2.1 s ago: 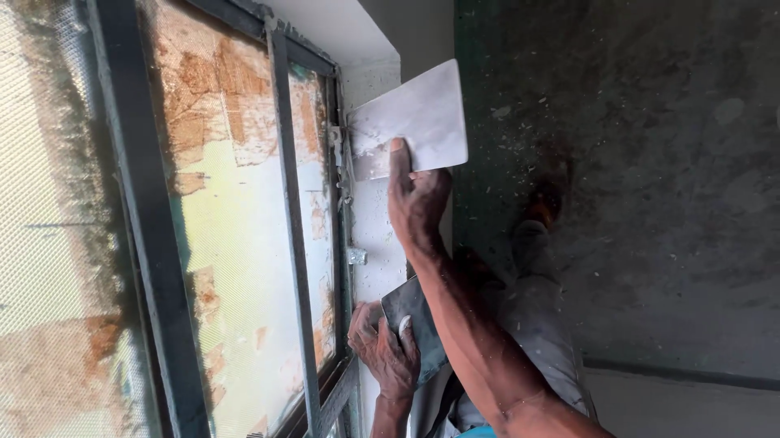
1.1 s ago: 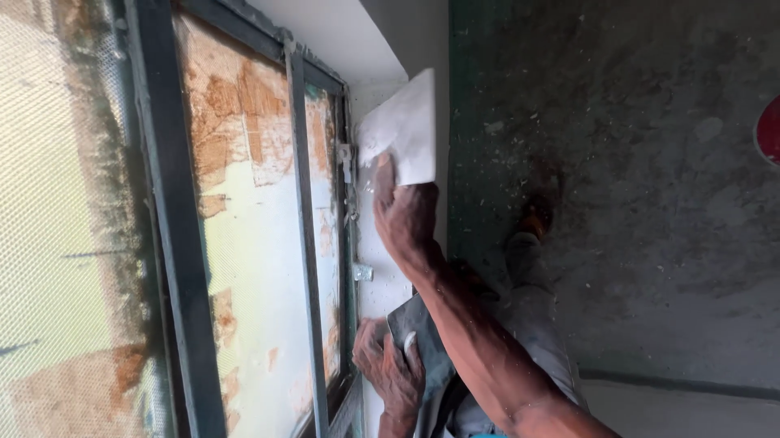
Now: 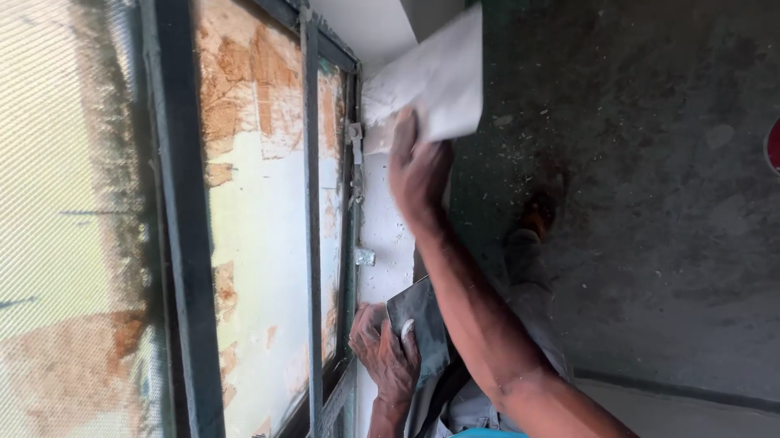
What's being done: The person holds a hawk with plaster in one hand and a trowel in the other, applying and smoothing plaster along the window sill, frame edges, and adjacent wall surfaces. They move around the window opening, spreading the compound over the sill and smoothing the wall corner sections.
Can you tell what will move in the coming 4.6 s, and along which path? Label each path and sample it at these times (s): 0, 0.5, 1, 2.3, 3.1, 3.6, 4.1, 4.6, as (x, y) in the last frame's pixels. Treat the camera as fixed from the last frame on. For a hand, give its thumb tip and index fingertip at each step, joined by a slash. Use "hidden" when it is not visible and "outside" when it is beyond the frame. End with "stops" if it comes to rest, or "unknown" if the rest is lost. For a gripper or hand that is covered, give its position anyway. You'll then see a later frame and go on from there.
light steel plastering blade with rounded corners: (427, 88) (412, 76) (427, 90) (422, 86) (410, 178) (439, 179) (435, 151) (427, 178)
right hand: (408, 120)/(434, 104) (389, 110)/(395, 113) (404, 117)/(409, 118) (395, 115)/(399, 112) (396, 200)/(417, 185) (409, 204)/(418, 198) (402, 188)/(411, 186) (410, 208)/(414, 196)

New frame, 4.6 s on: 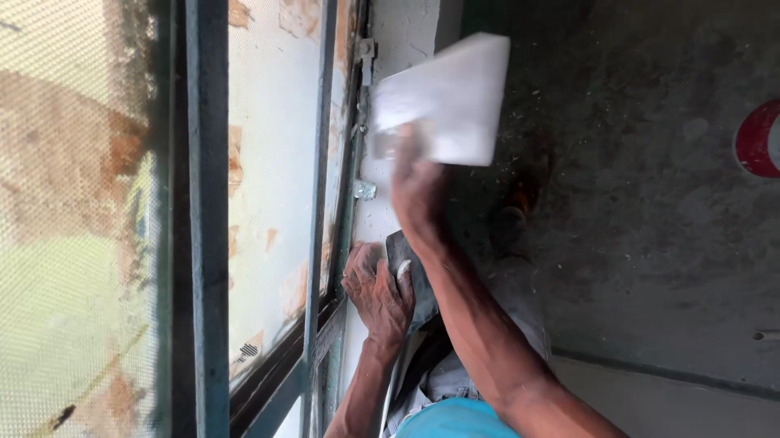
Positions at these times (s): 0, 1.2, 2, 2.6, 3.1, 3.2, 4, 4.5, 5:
light steel plastering blade with rounded corners: (439, 105) (432, 126) (463, 158) (529, 77) outside (397, 21) (442, 109) (427, 202) (461, 272)
plaster-smeared dark steel plate with square corners: (413, 277) (412, 281) (400, 282) (402, 283) (407, 278) (408, 278) (475, 360) (501, 385) (506, 425)
left hand: (408, 266)/(389, 260) (404, 272)/(383, 259) (390, 277)/(374, 260) (391, 271)/(372, 258) (398, 270)/(379, 259) (399, 272)/(379, 260) (457, 370)/(453, 366) (480, 395)/(476, 382) outside/(485, 421)
right hand: (419, 134)/(422, 126) (403, 150)/(414, 146) (431, 173)/(434, 172) (518, 107)/(522, 104) outside (428, 13)/(398, 4) (419, 121)/(394, 113) (414, 213)/(392, 199) (466, 276)/(450, 264)

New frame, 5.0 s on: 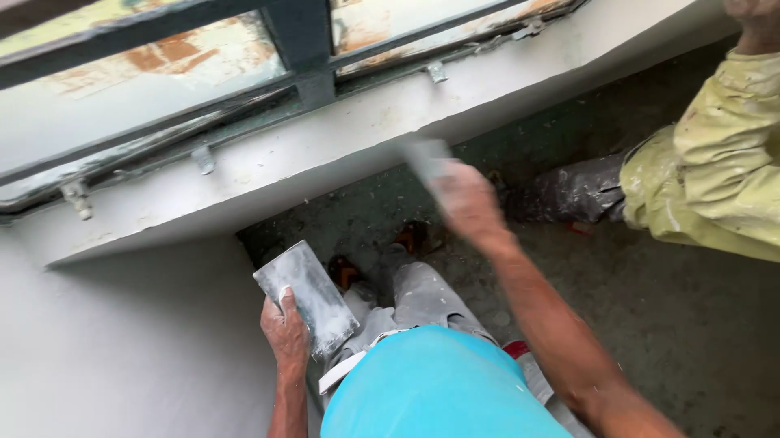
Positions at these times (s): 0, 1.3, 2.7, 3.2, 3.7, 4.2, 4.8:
light steel plastering blade with rounded corners: (436, 173) (489, 111) (88, 254) (306, 215) (148, 265) (100, 281) (218, 298)
plaster-smeared dark steel plate with square corners: (307, 298) (325, 318) (264, 418) (223, 423) (222, 430) (225, 434) (207, 410)
left hand: (288, 291)/(292, 285) (309, 318)/(311, 320) (253, 427)/(252, 424) (210, 429)/(211, 422) (206, 434)/(213, 431) outside/(215, 433) (189, 416)/(199, 407)
right hand: (438, 177)/(435, 163) (489, 111)/(486, 110) (102, 258)/(116, 255) (305, 199)/(308, 188) (138, 242)/(151, 234) (85, 262)/(105, 243) (208, 290)/(218, 265)

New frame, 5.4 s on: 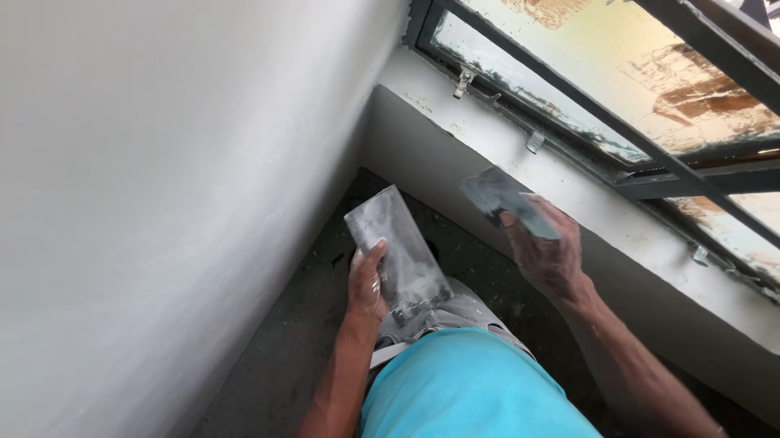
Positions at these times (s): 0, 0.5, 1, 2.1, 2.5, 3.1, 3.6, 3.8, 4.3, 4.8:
light steel plastering blade with rounded corners: (509, 204) (493, 149) (476, 141) (391, 117) (473, 57) (453, 52) (452, 54) (452, 55) (449, 46) (451, 47)
plaster-smeared dark steel plate with square corners: (397, 254) (371, 314) (342, 322) (311, 343) (316, 343) (318, 350) (323, 348) stops
left hand: (385, 242)/(387, 226) (353, 309)/(355, 291) (324, 322)/(322, 309) (296, 339)/(291, 330) (301, 334)/(294, 331) (300, 341)/(294, 339) (309, 337)/(298, 340) stops
right hand: (506, 212)/(508, 193) (498, 155)/(488, 132) (480, 146)/(473, 123) (412, 103)/(400, 88) (462, 65)/(469, 75) (450, 64)/(459, 78) (450, 69)/(463, 94) (451, 66)/(454, 75) (444, 55)/(454, 74) (450, 59)/(457, 70)

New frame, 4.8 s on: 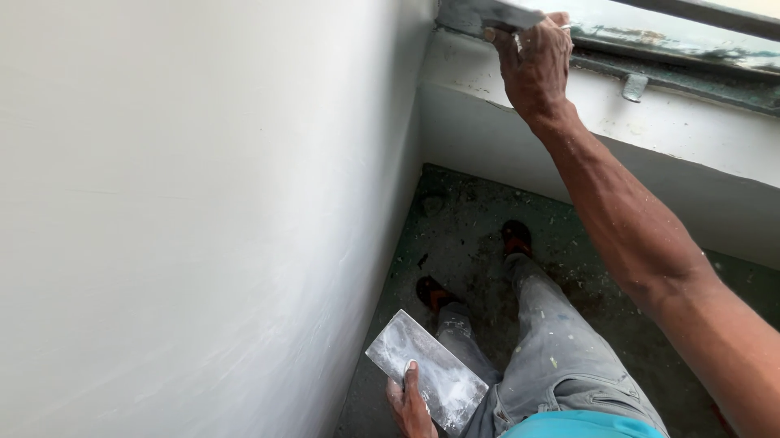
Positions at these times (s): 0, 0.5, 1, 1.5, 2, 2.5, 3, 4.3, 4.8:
light steel plastering blade with rounded corners: (492, 16) (476, 60) (508, 140) (517, 137) (450, 97) (576, 207) (529, 146) (532, 143) (568, 134)
plaster-smeared dark steel plate with square corners: (427, 371) (430, 367) (429, 361) (418, 353) (436, 355) (439, 315) (466, 305) (450, 321) (458, 322)
left hand: (408, 363)/(400, 363) (412, 359)/(405, 356) (413, 353)/(409, 344) (405, 343)/(407, 338) (422, 342)/(419, 334) (427, 304)/(420, 289) (452, 297)/(443, 280) (438, 311)/(429, 297) (447, 311)/(436, 297)
right hand: (495, 31)/(506, 40) (477, 68)/(489, 71) (497, 172)/(496, 180) (529, 118)/(536, 107) (457, 84)/(463, 67) (579, 197)/(572, 201) (548, 123)/(540, 133) (556, 112)/(544, 119) (594, 105)/(579, 122)

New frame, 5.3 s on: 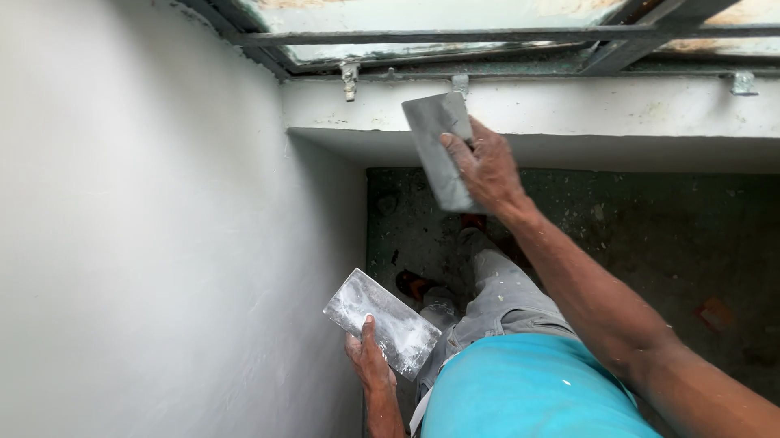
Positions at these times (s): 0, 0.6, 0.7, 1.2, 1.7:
light steel plastering blade with rounded corners: (445, 151) (421, 133) (406, 134) (419, 186) (537, 142)
right hand: (448, 135)/(448, 126) (396, 123)/(389, 121) (376, 147)/(370, 147) (391, 197)/(374, 186) (510, 144)/(485, 138)

